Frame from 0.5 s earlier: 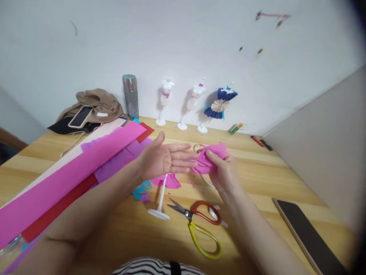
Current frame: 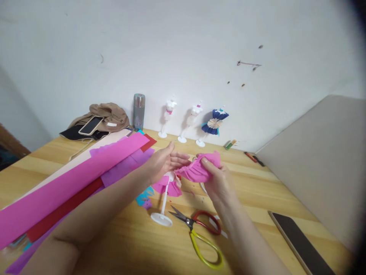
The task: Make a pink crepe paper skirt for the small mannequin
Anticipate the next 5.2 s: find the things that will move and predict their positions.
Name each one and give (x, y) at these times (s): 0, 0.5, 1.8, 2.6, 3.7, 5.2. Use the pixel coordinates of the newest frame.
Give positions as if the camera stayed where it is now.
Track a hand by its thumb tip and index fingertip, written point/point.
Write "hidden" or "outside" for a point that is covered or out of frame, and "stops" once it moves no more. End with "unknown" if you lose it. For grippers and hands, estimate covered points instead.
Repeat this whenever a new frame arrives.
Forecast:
pleated pink crepe paper piece: (198, 170) (187, 188) (187, 195) (186, 195) (178, 180) (178, 176)
scissors with red and yellow handles: (196, 229) (196, 229) (196, 229) (196, 229) (195, 228) (211, 199)
left hand: (173, 139)/(188, 158) (199, 177)/(190, 180) (185, 186)/(180, 188) (190, 186)/(181, 188) (177, 172)/(170, 173) (177, 167)/(171, 167)
right hand: (200, 158)/(200, 158) (190, 171)/(191, 167) (190, 183)/(192, 180) (190, 182)/(193, 185) (208, 250)/(201, 249) (199, 202)/(191, 180)

